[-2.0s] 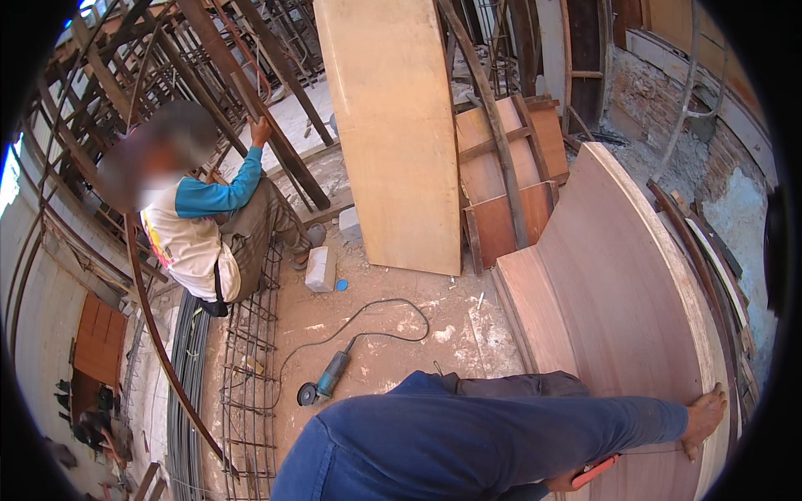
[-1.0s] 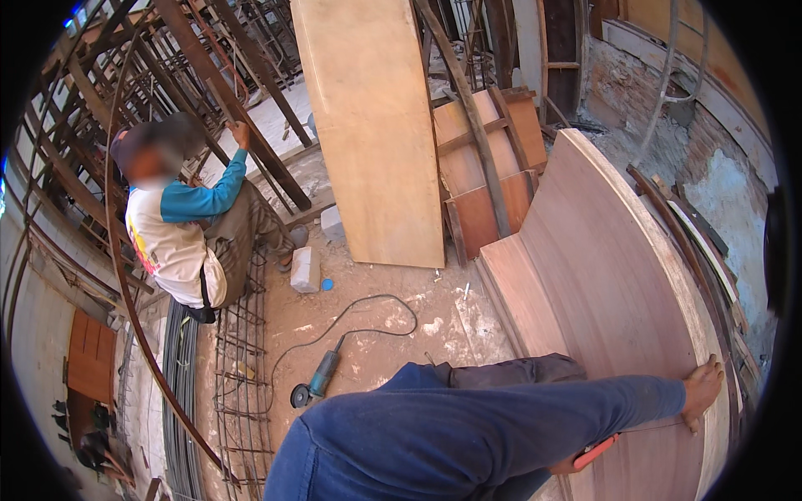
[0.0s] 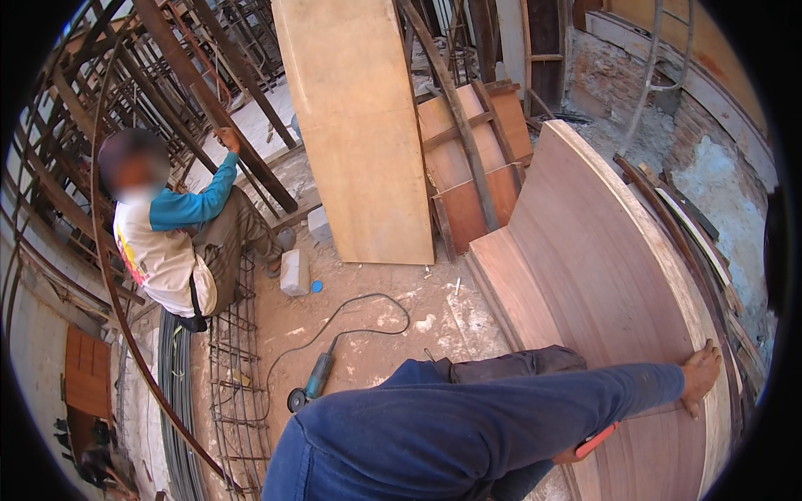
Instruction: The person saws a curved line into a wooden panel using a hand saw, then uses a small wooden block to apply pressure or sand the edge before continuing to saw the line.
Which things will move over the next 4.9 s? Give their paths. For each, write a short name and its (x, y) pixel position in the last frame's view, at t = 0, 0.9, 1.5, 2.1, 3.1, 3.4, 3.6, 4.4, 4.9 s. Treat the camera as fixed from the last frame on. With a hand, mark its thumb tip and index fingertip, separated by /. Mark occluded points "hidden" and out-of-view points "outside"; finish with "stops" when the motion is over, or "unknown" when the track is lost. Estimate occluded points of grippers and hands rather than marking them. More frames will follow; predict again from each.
hand saw with orange handle: (600, 437) (591, 447) (593, 445) (595, 443) (604, 438) (601, 444) (600, 435) (577, 440) (567, 436)
large framed plywood panel: (614, 319) (611, 328) (614, 329) (618, 328) (622, 329) (614, 320) (626, 329) (644, 407) (643, 401)
left hand: (691, 417)/(712, 368) (693, 422)/(717, 373) (693, 420)/(714, 375) (693, 416)/(714, 369) (695, 409)/(710, 370) (698, 411)/(715, 369) (693, 411)/(710, 369) (708, 367)/(710, 332) (709, 360)/(710, 327)
right hand: (699, 368)/(706, 378) (695, 351)/(713, 374) (696, 363)/(714, 380) (625, 425)/(635, 424) (588, 438)/(595, 434) (597, 433)/(604, 430) (593, 435)/(600, 432) (544, 456)/(554, 454) (529, 462)/(542, 459)

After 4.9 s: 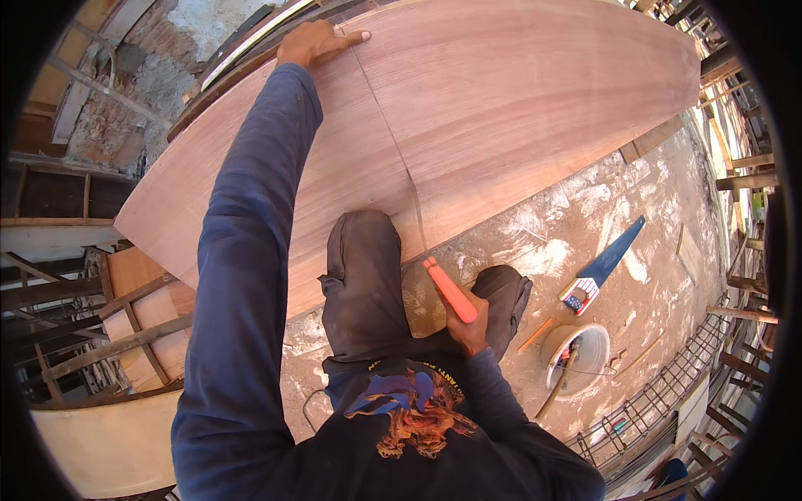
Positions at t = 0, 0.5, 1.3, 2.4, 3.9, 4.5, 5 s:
hand saw with orange handle: (430, 261) (452, 248) (452, 274) (453, 227) (449, 228) (449, 261) (457, 269)
large framed plywood panel: (407, 135) (411, 139) (409, 138) (310, 159) (378, 151) (403, 143) (409, 141)
left hand: (367, 38)/(330, 37) (364, 37)/(324, 40) (373, 35)/(331, 43) (397, 45)/(353, 33) (396, 45)/(347, 36) (391, 43)/(345, 46) (375, 37)/(330, 40)
right hand: (456, 311)/(455, 293) (466, 289)/(465, 272) (462, 314)/(464, 291) (464, 262)/(470, 268) (462, 266)/(465, 265) (460, 303)/(464, 286) (471, 313)/(471, 298)

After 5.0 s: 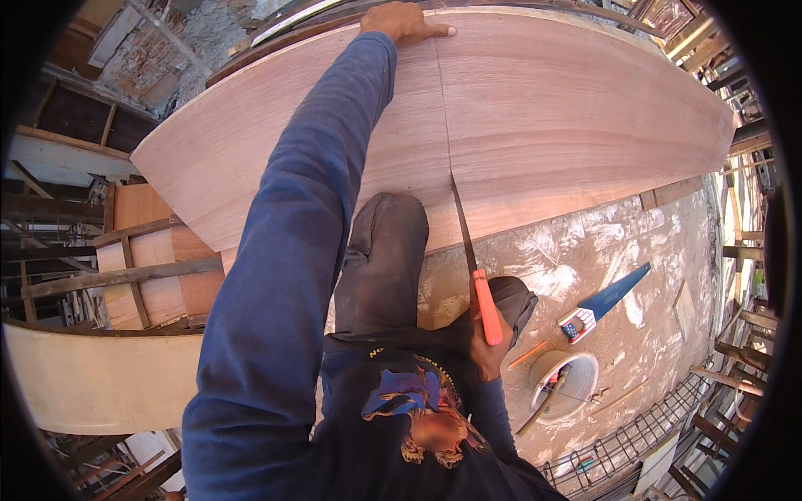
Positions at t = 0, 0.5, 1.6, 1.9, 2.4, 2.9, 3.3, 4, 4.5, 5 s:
hand saw with orange handle: (476, 268) (470, 276) (462, 253) (455, 256) (459, 267) (461, 280) (454, 242) (460, 249) (459, 220) (451, 207)
large framed plywood panel: (457, 135) (456, 133) (436, 141) (441, 138) stops
left hand: (451, 31)/(404, 23) (439, 25)/(396, 24) (424, 22)/(395, 20) (429, 20)/(399, 19) (425, 23)/(401, 21) (426, 20)/(398, 22) (425, 22)/(397, 17) (432, 23)/(405, 13) (424, 25)/(398, 13) (425, 22)/(393, 16)
right hand: (480, 314)/(484, 299) (474, 314)/(480, 292) (464, 289)/(473, 261) (459, 306)/(469, 283) (464, 311)/(474, 288) (466, 327)/(474, 303) (459, 292)/(466, 269) (463, 289)/(472, 262) (464, 256)/(470, 234) (458, 262)/(466, 239)

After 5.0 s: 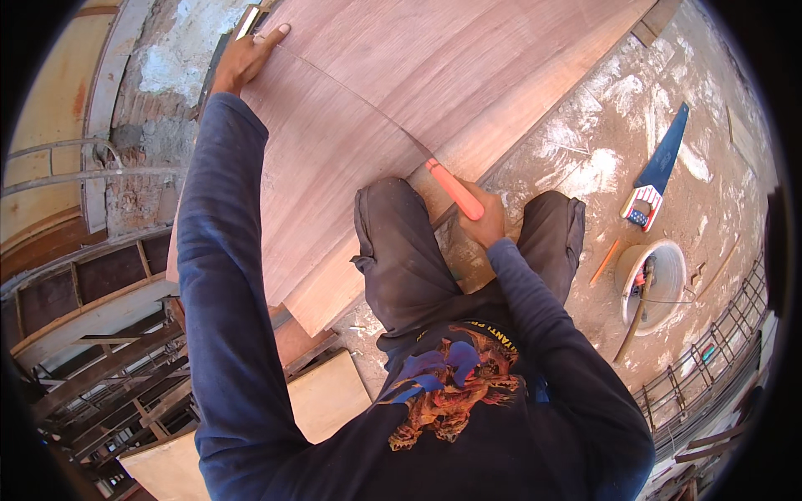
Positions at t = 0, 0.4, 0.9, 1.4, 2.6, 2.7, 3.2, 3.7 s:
hand saw with orange handle: (432, 164) (469, 206) (458, 193) (454, 187) (449, 173) (460, 178) (517, 239) (401, 106)
large framed plywood panel: (388, 100) (389, 103) (391, 103) (391, 102) (391, 101) (382, 93) (309, 62) (311, 106)
left hand: (284, 29)/(265, 41) (288, 30)/(271, 37) (285, 25)/(270, 32) (285, 26)/(269, 31) (296, 31)/(265, 50) (304, 35)/(266, 59) (335, 63)/(268, 68) (361, 87)/(290, 94)
right hand: (470, 213)/(465, 186) (492, 239)/(483, 213) (482, 229)/(477, 204) (484, 228)/(477, 204) (470, 207)/(465, 183) (476, 211)/(471, 187) (474, 214)/(470, 191) (260, 163)/(245, 127)

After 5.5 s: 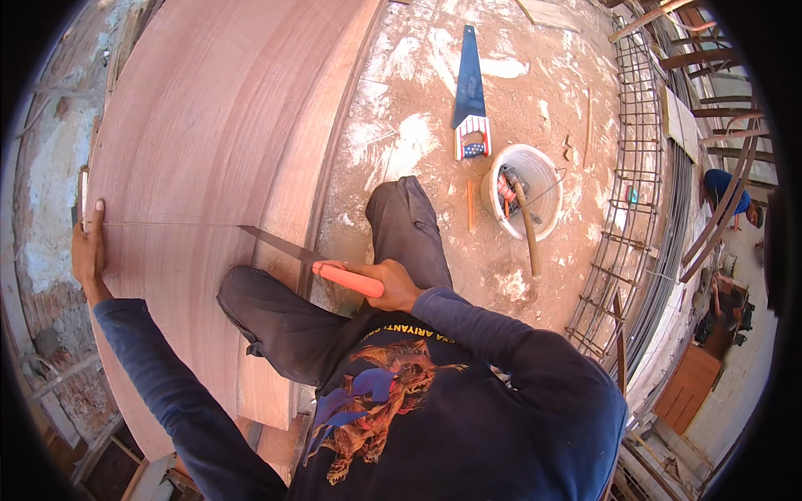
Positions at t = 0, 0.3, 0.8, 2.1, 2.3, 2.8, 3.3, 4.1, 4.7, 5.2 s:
hand saw with orange handle: (313, 262) (288, 249) (476, 173) (432, 162) stops
large framed plywood panel: (207, 207) (204, 209) (219, 240) (204, 282) (180, 249) (166, 197) (197, 113) (238, 114) (236, 152) (247, 134)
left hand: (98, 201)/(85, 216) (102, 201)/(83, 220) (120, 192)/(100, 216) (168, 202)/(117, 235) (179, 213)/(126, 238) (197, 238)/(159, 235) (201, 264)/(160, 246) (171, 256)/(132, 248) (177, 250)/(140, 248) (199, 259)/(150, 229)
right hand: (361, 289)/(338, 259) (340, 274)/(317, 252) (540, 229)/(550, 241) (125, 117)/(141, 92) (128, 140)/(148, 117) (153, 145)/(173, 129) (153, 169)/(176, 147) (123, 184)/(147, 163) (396, 393)/(409, 372) (432, 494)/(436, 487)

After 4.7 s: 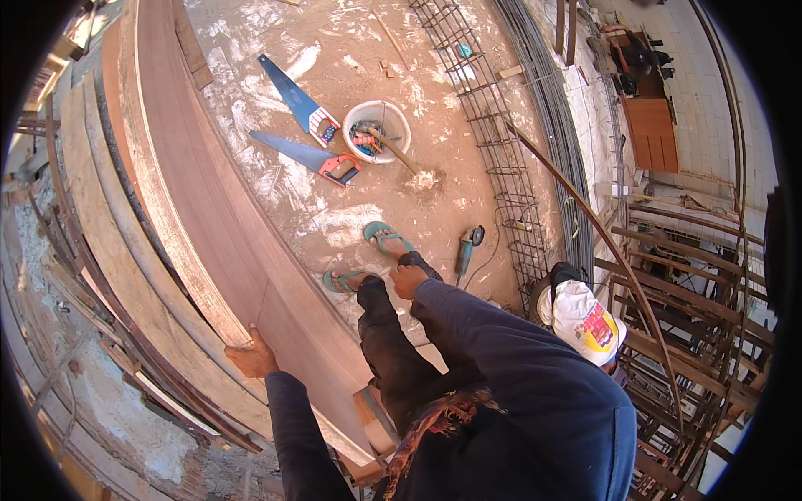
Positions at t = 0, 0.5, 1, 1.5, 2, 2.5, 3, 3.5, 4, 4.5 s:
large framed plywood panel: (232, 263) (229, 251) (249, 269) (233, 282) (222, 300) (231, 288) (238, 284) (243, 288) (238, 291) (216, 275)
left hand: (252, 323)/(233, 345) (263, 318)/(228, 333) (268, 321)/(234, 332) (272, 317)/(242, 328) (288, 334)/(243, 352) (317, 361)/(292, 367) (333, 355)/(310, 359) (333, 350)/(310, 353) (330, 355)/(306, 356) (303, 369)/(275, 376)
right hand: (393, 292)/(391, 277) (470, 331)/(472, 327) (474, 303)/(475, 293) (327, 255)/(304, 234) (218, 267)/(198, 289) (232, 251)/(215, 272) (252, 238)/(233, 263) (248, 237)/(231, 264) (241, 241)/(225, 268) (224, 265)/(208, 286)

